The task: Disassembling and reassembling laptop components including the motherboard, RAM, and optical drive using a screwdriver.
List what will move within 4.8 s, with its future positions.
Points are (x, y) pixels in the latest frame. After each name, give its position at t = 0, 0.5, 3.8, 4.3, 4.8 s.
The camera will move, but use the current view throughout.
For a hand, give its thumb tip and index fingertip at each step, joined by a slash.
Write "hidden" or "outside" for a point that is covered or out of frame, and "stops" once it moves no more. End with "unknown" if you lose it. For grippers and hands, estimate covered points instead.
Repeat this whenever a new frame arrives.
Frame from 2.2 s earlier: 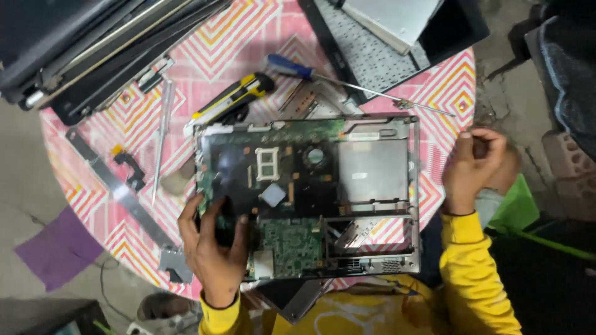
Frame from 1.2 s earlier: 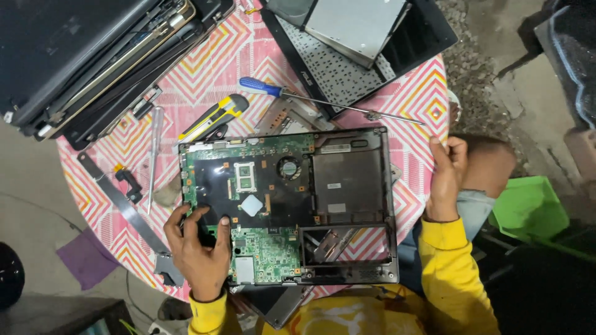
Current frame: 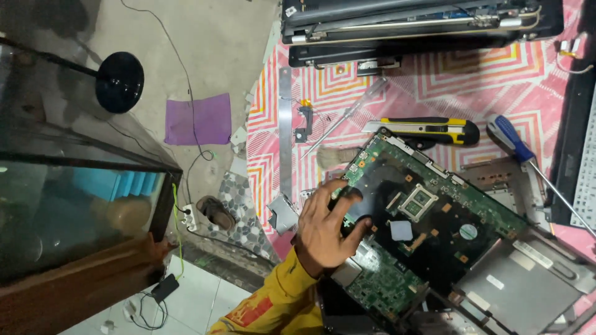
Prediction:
laptop chassis with green motherboard: (452, 247) (452, 247) (455, 256) (432, 266) (432, 249)
left hand: (369, 216)/(359, 199) (382, 219)/(368, 199) (385, 222)/(376, 195) (360, 247)/(357, 226) (319, 264)/(314, 258)

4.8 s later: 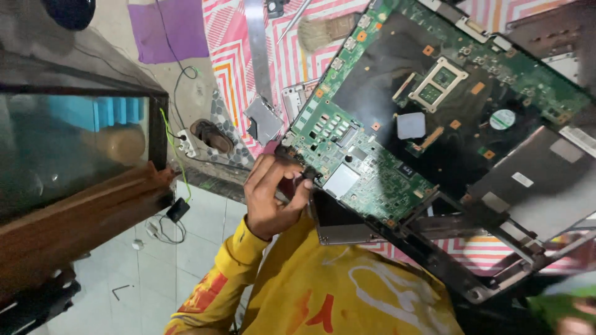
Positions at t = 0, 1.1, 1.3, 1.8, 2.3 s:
laptop chassis with green motherboard: (452, 140) (441, 153) (437, 168) (457, 185) (455, 181)
left hand: (309, 178)/(302, 172) (326, 115)/(303, 112) (330, 131)/(315, 126) (329, 148)/(300, 158) (329, 149)/(299, 158)

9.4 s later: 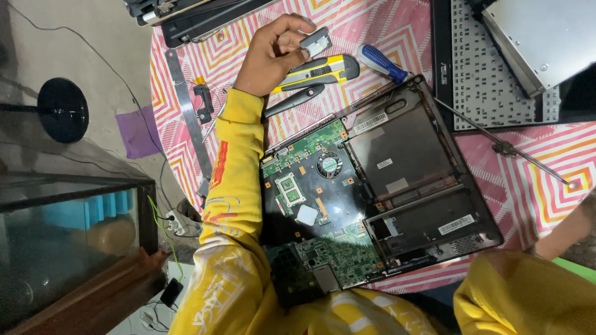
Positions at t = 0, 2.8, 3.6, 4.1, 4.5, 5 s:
silver optical drive: (549, 35) (549, 35) (549, 35) outside outside (548, 10)
small black and silver hinge cover: (316, 43) hidden (323, 22) (300, 23) stops

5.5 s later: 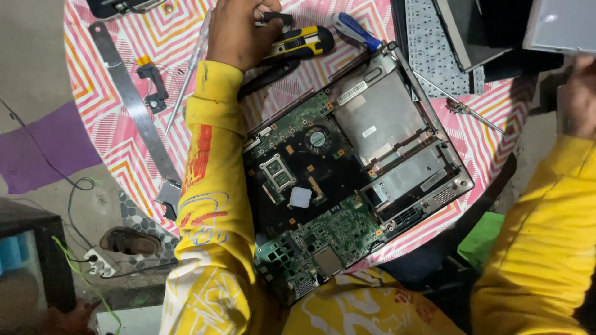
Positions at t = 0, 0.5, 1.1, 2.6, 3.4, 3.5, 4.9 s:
laptop chassis with green motherboard: (339, 172) (339, 172) (339, 172) (348, 185) (347, 191) (349, 192) (354, 192)
silver optical drive: (563, 20) (547, 136) (562, 192) (560, 189) (501, 146) (501, 141) (489, 105)
small black and silver hinge cover: (277, 19) (278, 21) (302, 17) (295, 32) stops
left hand: (275, 26)/(271, 14) (286, 19)/(268, 19) (321, 17)/outside (458, 183)/(496, 167) (374, 101)/(375, 85) (378, 110)/(371, 91) (383, 94)/(368, 87)
right hand: outside (552, 187)/outside (586, 233)/(582, 211) (579, 224)/(565, 222) (531, 193)/(540, 171) (545, 185)/(539, 149) (532, 130)/(553, 107)

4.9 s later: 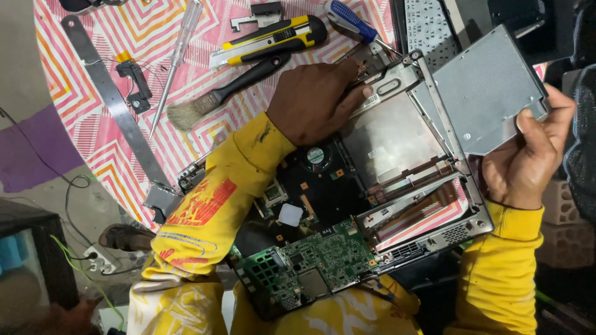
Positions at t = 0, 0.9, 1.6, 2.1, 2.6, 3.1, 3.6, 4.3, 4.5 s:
silver optical drive: (480, 95) (572, 65) (521, 81) (484, 93) (509, 88) (489, 95) (470, 100) (460, 108) (441, 112)
right hand: (523, 118)/(546, 92) (586, 132)/(585, 130) unknown

